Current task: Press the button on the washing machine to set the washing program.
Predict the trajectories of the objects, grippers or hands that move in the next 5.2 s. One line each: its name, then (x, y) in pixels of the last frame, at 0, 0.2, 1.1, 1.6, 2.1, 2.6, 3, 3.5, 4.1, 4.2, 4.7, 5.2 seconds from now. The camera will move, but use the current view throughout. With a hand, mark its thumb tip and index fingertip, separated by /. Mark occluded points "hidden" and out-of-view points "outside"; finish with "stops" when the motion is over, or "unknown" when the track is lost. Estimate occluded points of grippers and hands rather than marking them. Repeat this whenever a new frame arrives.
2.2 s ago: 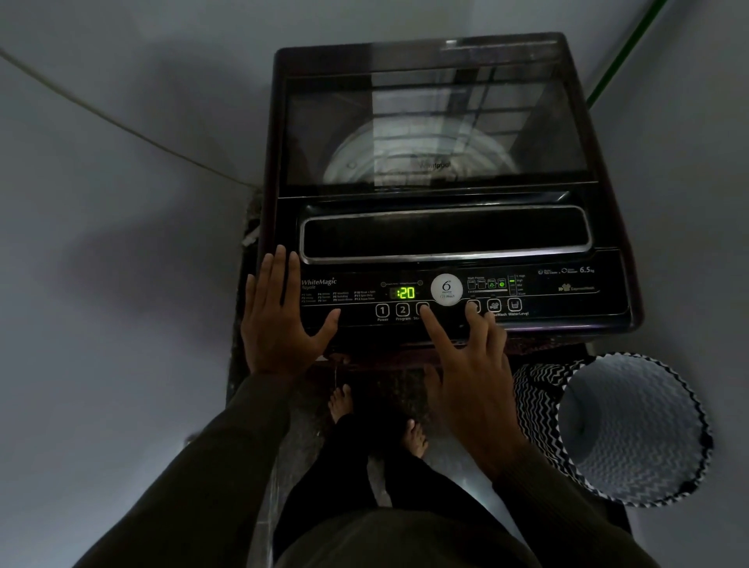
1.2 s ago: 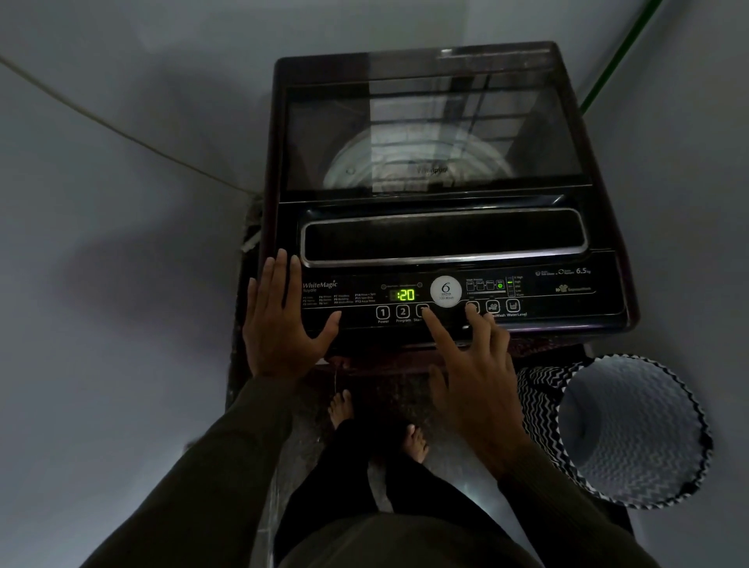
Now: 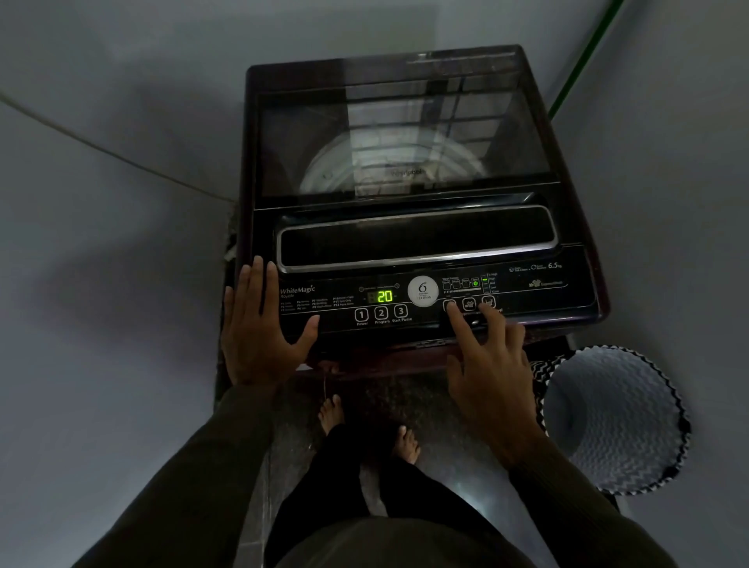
right hand: (451, 363)/(458, 307) (449, 365)/(458, 307) (449, 364)/(457, 306) (448, 369)/(464, 307) (449, 374)/(464, 312) (465, 366)/(488, 310) (455, 369)/(485, 307) (393, 375)/(400, 318) (414, 369)/(410, 315) (406, 366)/(407, 315) (425, 374)/(444, 314) (445, 363)/(458, 303)

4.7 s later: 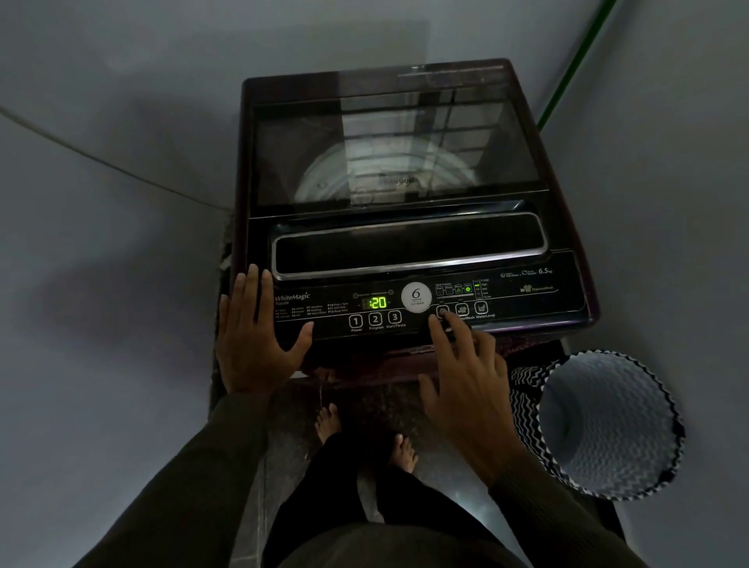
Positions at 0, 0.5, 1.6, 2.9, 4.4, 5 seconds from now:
right hand: (419, 380)/(437, 320) (439, 368)/(451, 309) (435, 382)/(450, 316) (453, 365)/(476, 307) (419, 368)/(407, 322) (400, 376)/(401, 321)

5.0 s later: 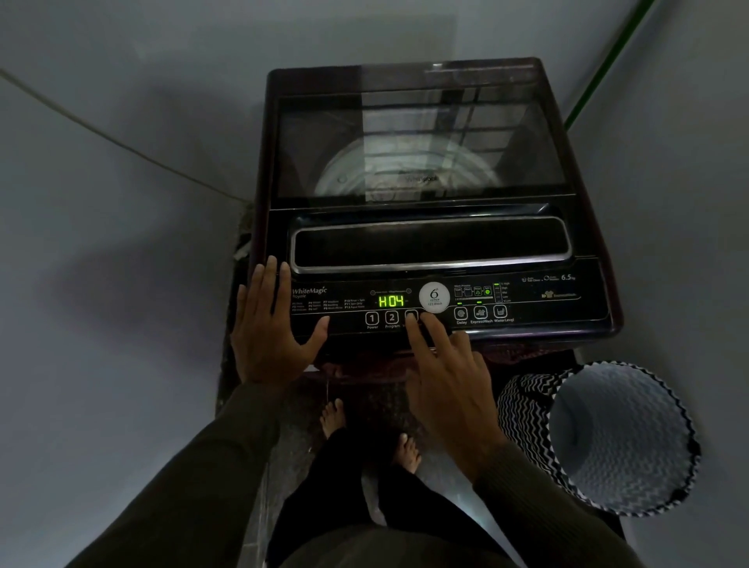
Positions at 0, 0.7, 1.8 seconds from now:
right hand: (414, 376)/(417, 321) (421, 391)/(419, 322) (403, 360)/(417, 317)

